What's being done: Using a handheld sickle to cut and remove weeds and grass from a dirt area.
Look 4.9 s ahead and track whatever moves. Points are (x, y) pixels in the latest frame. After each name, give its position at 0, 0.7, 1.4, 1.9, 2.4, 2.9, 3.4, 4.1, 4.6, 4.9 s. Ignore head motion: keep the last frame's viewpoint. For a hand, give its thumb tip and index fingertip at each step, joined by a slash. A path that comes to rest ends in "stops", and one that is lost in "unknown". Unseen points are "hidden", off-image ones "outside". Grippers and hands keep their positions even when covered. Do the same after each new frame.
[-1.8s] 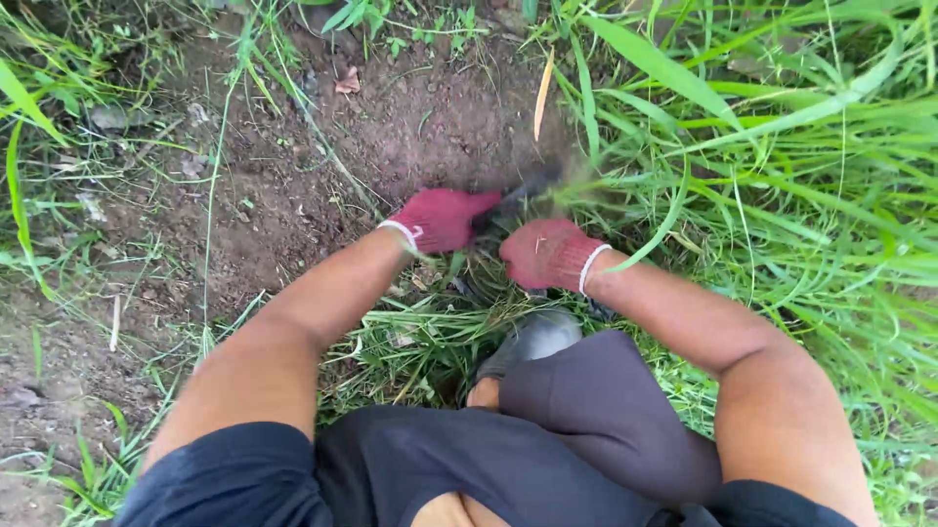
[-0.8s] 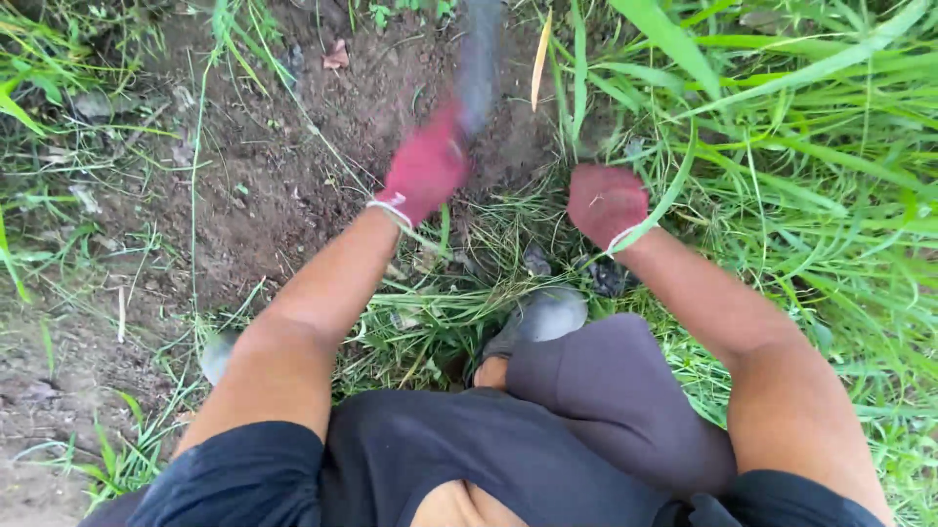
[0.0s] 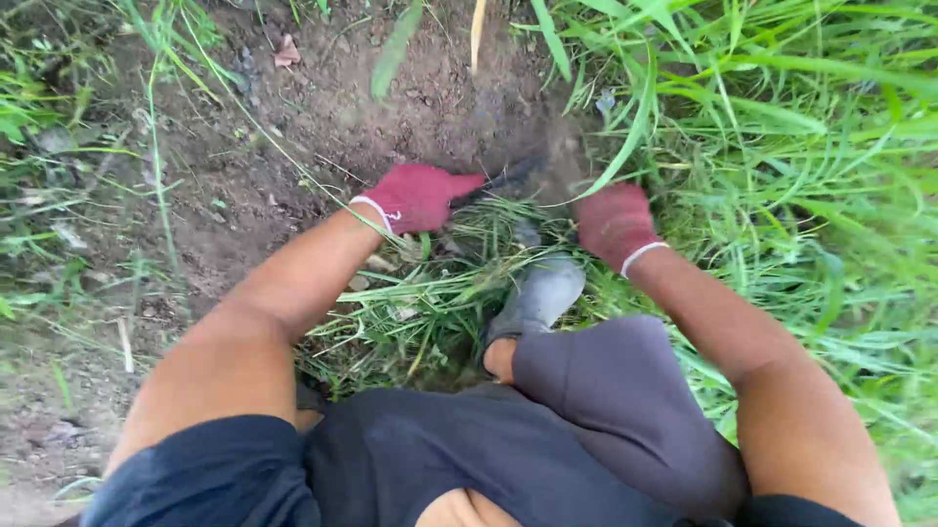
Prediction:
curved metal sickle: (501, 176) (521, 171) (515, 189) (326, 147) (301, 144) (49, 234) (110, 170) (98, 28) outside outside
left hand: (449, 207)/(483, 175) (470, 212)/(503, 170) (465, 221)/(491, 189) (320, 215)/(316, 168) (105, 312)/(109, 304) (24, 190)/outside (22, 208)/(2, 185) (10, 370)/outside (128, 157)/(101, 133) (160, 113)/(138, 78)
right hand: (594, 215)/(593, 213) (619, 296)/(614, 292) (563, 196)/(570, 192) (421, 194)/(439, 182) (335, 194)/(350, 173) (85, 278)/(112, 247) (144, 200)/(161, 158) (154, 74)/(124, 25) (370, 62)/(372, 11) (337, 12)/outside

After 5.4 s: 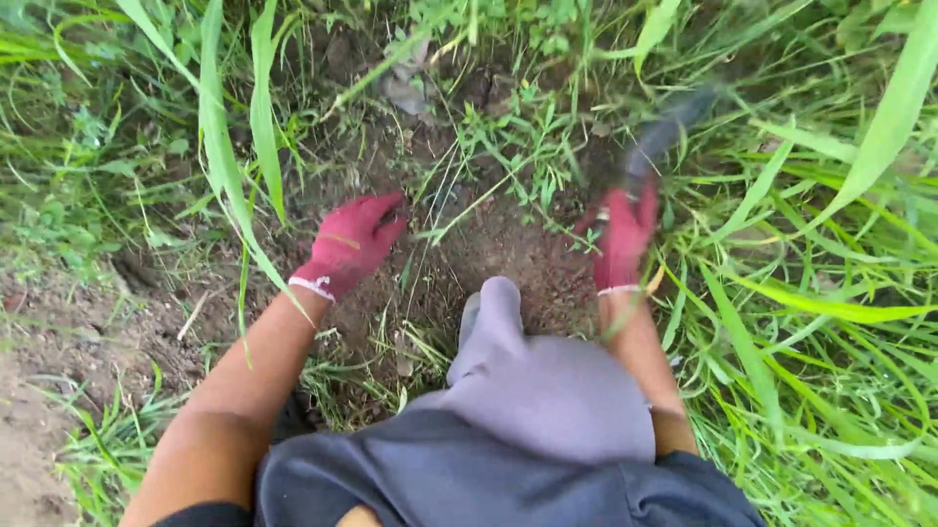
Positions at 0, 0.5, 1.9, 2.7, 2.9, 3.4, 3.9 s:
curved metal sickle: (652, 142) (597, 145) (607, 175) (623, 152) (565, 192) (541, 186) (641, 120)
left hand: (401, 228)/(400, 199) (421, 202)/(417, 176) (402, 196)/(394, 170) (401, 194)/(397, 167) (398, 191)/(388, 165) (383, 170)/(370, 142) (402, 216)/(406, 207)
right hand: (591, 201)/(598, 188) (599, 206)/(608, 173) (619, 215)/(637, 186) (604, 210)/(614, 179) (577, 235)/(579, 204) (555, 257)/(554, 212) (604, 194)/(629, 157)

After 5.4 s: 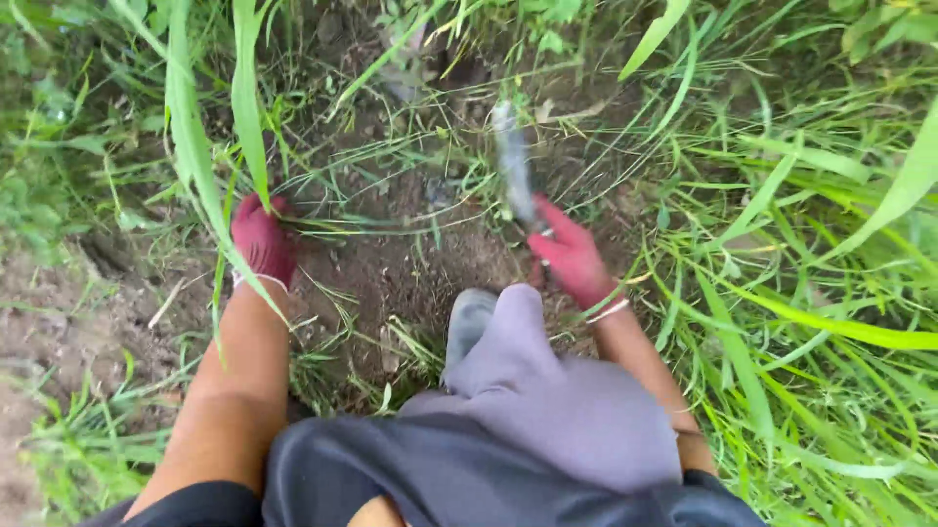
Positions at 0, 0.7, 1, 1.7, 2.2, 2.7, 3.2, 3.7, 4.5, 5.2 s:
curved metal sickle: (516, 176) (590, 167) (557, 178) (598, 159) (527, 195) (586, 117) (566, 89) (538, 98) (513, 131) (473, 154)
left hand: (288, 201)/(279, 186) (287, 198)/(254, 172) (415, 160)/(353, 101) (355, 204)/(363, 173) (332, 195)/(339, 168) (314, 205)/(285, 169) (323, 200)/(306, 172) (387, 163)/(380, 127) (344, 137)/(324, 104) (385, 34)/(393, 27)
right hand: (528, 240)/(529, 198) (563, 241)/(575, 202) (544, 252)/(553, 208) (559, 243)/(570, 201) (541, 232)/(549, 190) (562, 188)/(577, 143) (591, 127)/(608, 107) (539, 156)/(545, 115) (523, 193)/(531, 152) (496, 214)/(493, 169)

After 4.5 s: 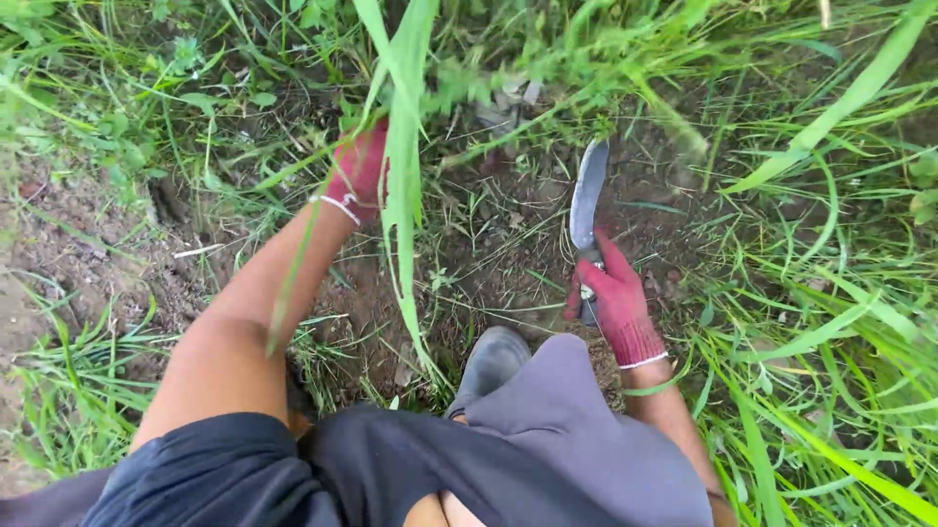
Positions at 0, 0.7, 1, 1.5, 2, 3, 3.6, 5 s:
curved metal sickle: (586, 208) (546, 220) (536, 215) (527, 204) (562, 117) (523, 138) (539, 145) (229, 136)
bunch of leafy weeds and grass: hidden hidden hidden hidden (444, 56) (446, 75) (274, 155) hidden
left hand: (426, 169)/(417, 134) (493, 91)/(501, 85) (481, 134)/(482, 131) (437, 79)/(420, 74) (430, 93)/(428, 77) (413, 114)/(412, 103) (140, 184)/(131, 170) (219, 173)/(208, 186)
right hand: (582, 267)/(595, 229) (555, 281)/(559, 237) (548, 282)/(551, 235) (549, 274)/(552, 223) (554, 171)/(557, 151) (534, 191)/(547, 152) (516, 216)/(520, 185) (475, 151)/(477, 148)

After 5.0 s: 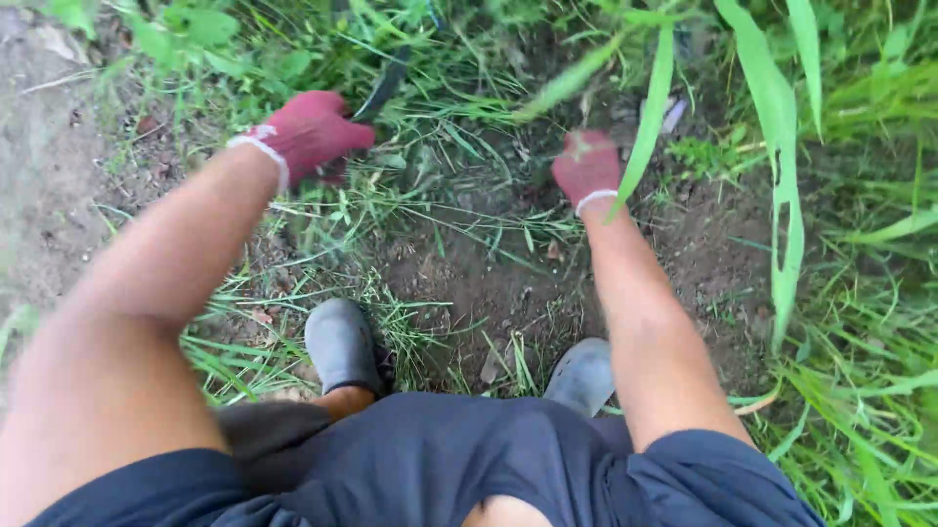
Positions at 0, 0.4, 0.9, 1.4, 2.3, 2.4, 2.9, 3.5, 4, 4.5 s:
curved metal sickle: (381, 91) (343, 178) (91, 198) outside (168, 108) (290, 161) (269, 161) (192, 86) (307, 144) (245, 90)
left hand: (366, 124)/(344, 135) (324, 220)/(322, 205) (145, 233)/(112, 209) (19, 254)/(3, 248) (213, 149)/(188, 120) (261, 188)/(253, 153) (257, 208)/(253, 166) (234, 140)/(204, 116) (296, 179)/(296, 132) (254, 130)/(233, 90)
right hand: (568, 152)/(568, 149) (458, 195)/(453, 189) (330, 197)/(324, 181) (290, 146)/(270, 125) (362, 99)/(372, 95) (362, 101)/(366, 91) (370, 112)/(368, 98) (367, 121)/(366, 106) (362, 109)/(355, 95) (349, 111)/(344, 98)

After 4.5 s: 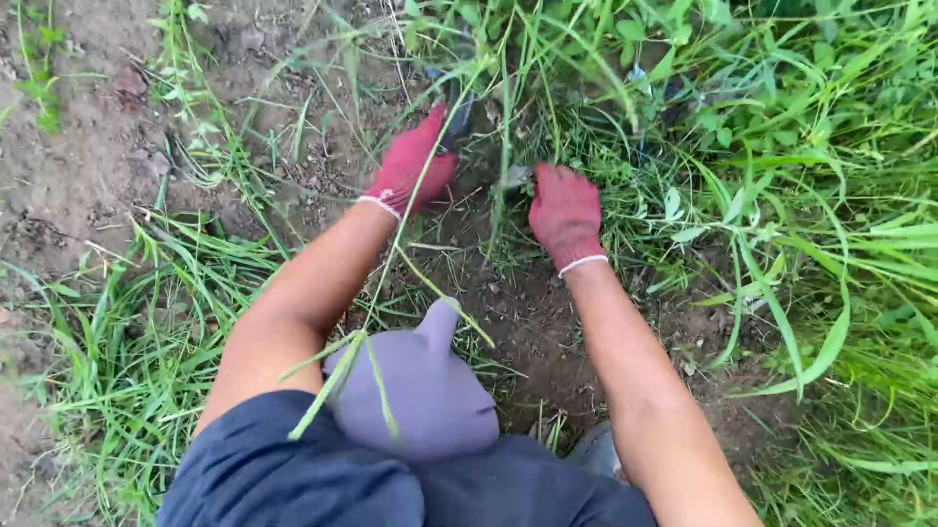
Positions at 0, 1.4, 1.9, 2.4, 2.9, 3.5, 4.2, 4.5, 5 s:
curved metal sickle: (457, 114) hidden (530, 87) (509, 119) (440, 141) (264, 117) (248, 137) (413, 171) (346, 252)
left hand: (447, 155)/(441, 103) (510, 70)/(504, 55) (482, 101)/(508, 87) (472, 128)/(504, 107) (417, 163)/(412, 104) (259, 199)/(231, 177) (277, 163)/(263, 127) (383, 217)/(345, 111) (271, 289)/(286, 255)
right hand: (540, 184)/(541, 169) (553, 133)/(555, 129) (548, 164)/(553, 158) (539, 199)/(540, 195) (500, 229)/(508, 200) (495, 231)/(493, 226) (433, 219)/(440, 157) (413, 163)/(489, 120) (463, 208)/(469, 202)

